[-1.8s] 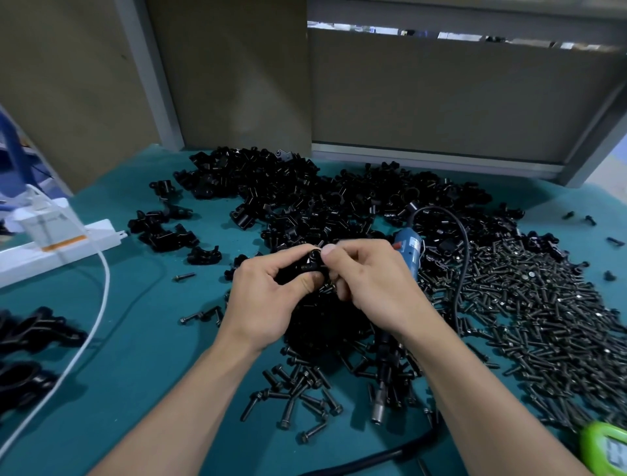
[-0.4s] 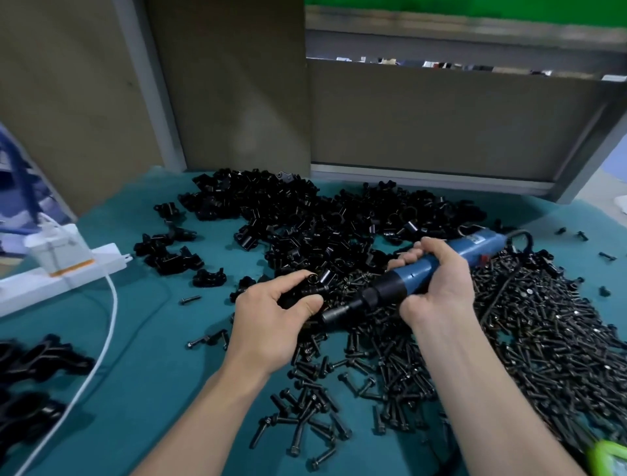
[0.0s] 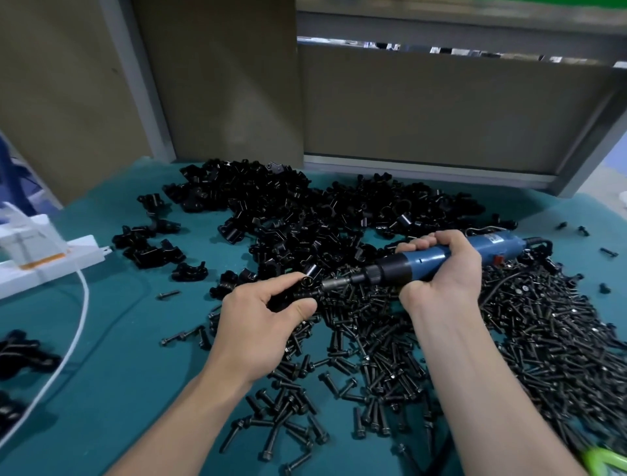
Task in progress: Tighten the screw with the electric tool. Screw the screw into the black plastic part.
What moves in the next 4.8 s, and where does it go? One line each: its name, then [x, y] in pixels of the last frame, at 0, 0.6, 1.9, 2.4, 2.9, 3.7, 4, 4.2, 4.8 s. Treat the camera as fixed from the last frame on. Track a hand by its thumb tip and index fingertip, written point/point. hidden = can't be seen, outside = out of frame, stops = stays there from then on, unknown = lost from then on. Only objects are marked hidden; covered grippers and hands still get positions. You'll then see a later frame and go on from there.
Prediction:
blue electric screwdriver: [426, 263] [428, 260] [419, 261] [418, 261] [422, 256] [416, 249] [379, 263] [375, 270] [374, 272]
black plastic ring clamp: [294, 293] [294, 297] [285, 295] [285, 295] [300, 316] [258, 289] [265, 290] [263, 290] [269, 286]
dark metal screw: [317, 287] [313, 294] [303, 294] [302, 295] [306, 298] hidden hidden hidden hidden
left hand: [310, 299]/[300, 267] [312, 305]/[304, 274] [303, 303]/[293, 271] [304, 305]/[294, 271] [315, 305]/[312, 295] [263, 265]/[274, 276] [274, 274]/[284, 280] [282, 281]/[281, 283] [283, 283]/[286, 272]
right hand: [422, 232]/[437, 239] [417, 229]/[432, 236] [409, 229]/[420, 234] [407, 230]/[420, 235] [415, 221]/[423, 226] [405, 228]/[415, 218] [368, 242]/[381, 251] [373, 242]/[384, 268] [352, 340]/[357, 343]

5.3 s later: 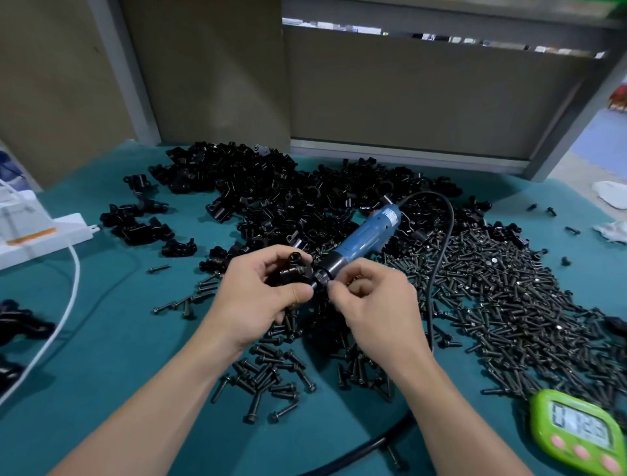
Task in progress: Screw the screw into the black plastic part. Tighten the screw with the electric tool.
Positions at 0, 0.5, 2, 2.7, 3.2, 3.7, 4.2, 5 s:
blue electric screwdriver: [355, 245] [355, 245] [355, 245] [355, 245] [353, 247] [363, 241] [403, 246] [413, 259]
black plastic ring clamp: [292, 273] [296, 273] [303, 279] [303, 279] [252, 250] [254, 258] [288, 286] [295, 297]
dark metal screw: [321, 281] [327, 277] [328, 279] [330, 282] hidden hidden hidden [313, 299]
left hand: [309, 292]/[311, 261] [308, 291]/[315, 254] [326, 293]/[326, 262] [325, 294]/[325, 265] [265, 242]/[272, 246] [273, 264]/[269, 259] [307, 297]/[289, 267] [312, 307]/[290, 271]
right hand: [330, 282]/[334, 290] [334, 276]/[336, 268] [332, 267]/[330, 302] [335, 273]/[325, 291] [368, 232]/[369, 261] [353, 228]/[364, 232] [381, 224]/[393, 230] [395, 235]/[408, 238]

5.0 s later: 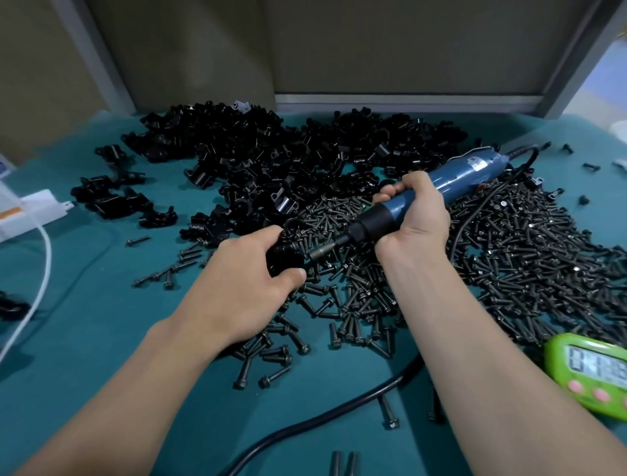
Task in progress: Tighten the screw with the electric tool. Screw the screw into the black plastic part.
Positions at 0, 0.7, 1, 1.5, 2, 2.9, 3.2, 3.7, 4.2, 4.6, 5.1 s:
blue electric screwdriver: [409, 203] [410, 201] [407, 200] [406, 201] [404, 201] [348, 226] [329, 224] stops
black plastic ring clamp: [284, 258] [290, 258] [290, 258] [289, 258] [291, 262] [209, 204] [164, 176] outside outside outside outside
left hand: [303, 267]/[278, 231] [307, 266]/[280, 227] [308, 265]/[282, 238] [308, 267]/[294, 257] [311, 269]/[294, 255] [233, 211]/[228, 197] [199, 184]/[189, 168] outside/[26, 242] outside outside outside
right hand: [390, 181]/[406, 184] [385, 182]/[402, 183] [383, 182]/[400, 182] [381, 181]/[401, 182] [381, 179]/[399, 180] [328, 206]/[363, 217] [251, 165]/[269, 177] [0, 293]/outside outside outside [209, 235]/[202, 189]

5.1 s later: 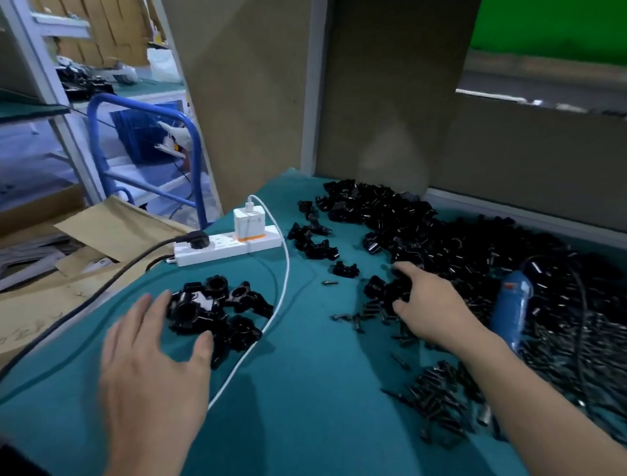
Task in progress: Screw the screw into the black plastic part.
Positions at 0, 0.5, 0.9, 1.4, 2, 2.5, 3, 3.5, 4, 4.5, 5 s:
black plastic clamp half: [398, 289] [407, 283] [452, 271] [476, 277] [452, 287] [426, 281] [441, 290] [435, 283] [435, 287] [434, 288] [456, 295]
black plastic clamp half: hidden hidden hidden hidden hidden hidden hidden hidden hidden [490, 269] [479, 285]
left hand: [207, 337]/[168, 295] [384, 285]/[390, 251] [438, 275]/[447, 250] [477, 287]/[476, 289] [447, 283]/[471, 278] [419, 273]/[440, 272] [440, 283]/[460, 277] [431, 279]/[449, 275] [431, 281]/[450, 279] [432, 280]/[449, 278] [466, 296]/[484, 283]
right hand: [393, 299]/[392, 261] [413, 278]/[406, 273] [466, 288]/[470, 267] [475, 291]/[463, 282] [502, 284]/[497, 296] [513, 281]/[504, 282] [487, 274]/[481, 259] [517, 275]/[504, 276] [500, 286]/[501, 280] [504, 270]/[494, 274] [484, 276]/[467, 273]

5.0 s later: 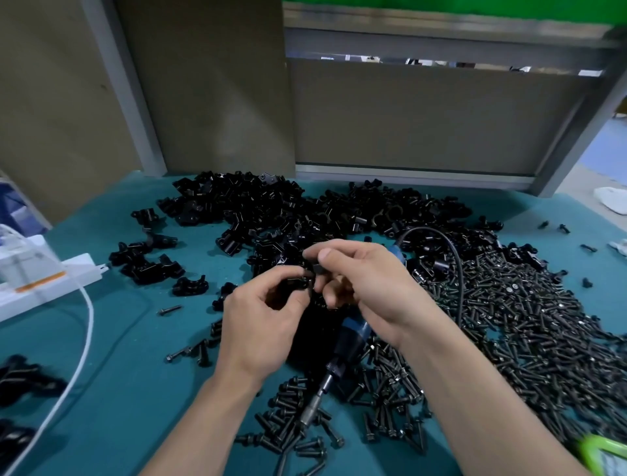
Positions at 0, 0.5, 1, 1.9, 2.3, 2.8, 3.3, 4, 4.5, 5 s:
black plastic clamp half: [292, 290] [292, 285] [292, 285] [265, 269] [264, 269] [268, 271] [281, 291] [290, 290] [288, 292] [292, 283]
black plastic clamp half: [319, 268] [321, 274] [343, 269] hidden hidden hidden hidden hidden hidden hidden
black plastic clamp half: hidden hidden hidden hidden [351, 232] [359, 230] [303, 273] [300, 275] [297, 283] [304, 280]
left hand: [306, 286]/[316, 267] [304, 290]/[315, 278] [306, 291]/[318, 280] [276, 269]/[286, 257] [273, 268]/[284, 256] [283, 276]/[293, 266] [297, 305]/[305, 272] [292, 314]/[313, 262] [284, 314]/[306, 254] [300, 275]/[308, 259]
right hand: [322, 257]/[304, 258] [329, 263]/[308, 270] [345, 255]/[336, 253] [350, 229]/[356, 207] [363, 233]/[346, 230] [366, 245]/[333, 237] [311, 264]/[309, 254] [313, 279]/[303, 262] [294, 300]/[292, 274] [290, 298]/[296, 270]

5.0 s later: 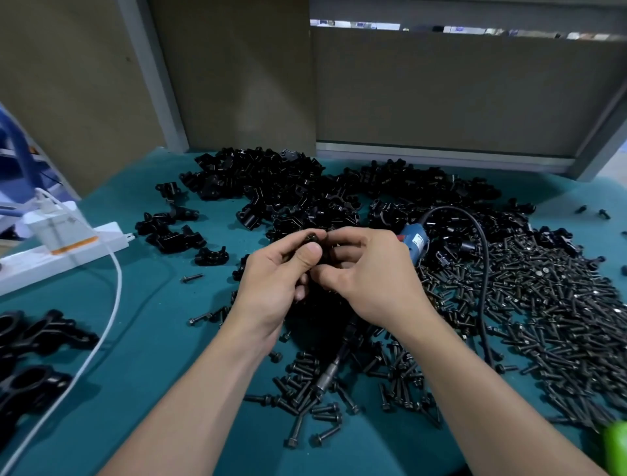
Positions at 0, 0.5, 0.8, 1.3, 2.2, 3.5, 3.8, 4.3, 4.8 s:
blue electric screwdriver: [353, 329] [428, 311] [443, 305] stops
black plastic clamp half: [312, 253] [276, 254] [295, 271] [299, 272] [314, 281] [311, 273] [308, 272] stops
black plastic clamp half: [323, 251] [283, 249] [303, 267] [305, 267] [322, 272] [320, 269] [317, 269] [308, 264] [311, 261]
dark metal screw: hidden hidden hidden hidden [330, 271] [326, 263] [324, 266] [317, 269] [320, 265]
left hand: [320, 245]/[328, 230] [279, 247]/[290, 242] [295, 258]/[306, 254] [297, 258]/[308, 254] [329, 272]/[335, 263] [310, 267]/[317, 249] [310, 268]/[311, 249] [308, 265]/[310, 247] [316, 262]/[326, 255]
right hand: [309, 269]/[315, 242] [397, 302]/[377, 303] [349, 343]/[341, 324] [351, 323]/[340, 323] [335, 270]/[336, 270] [337, 268]/[332, 267] [329, 269]/[327, 271] [320, 271]/[324, 277] [326, 266]/[328, 271]

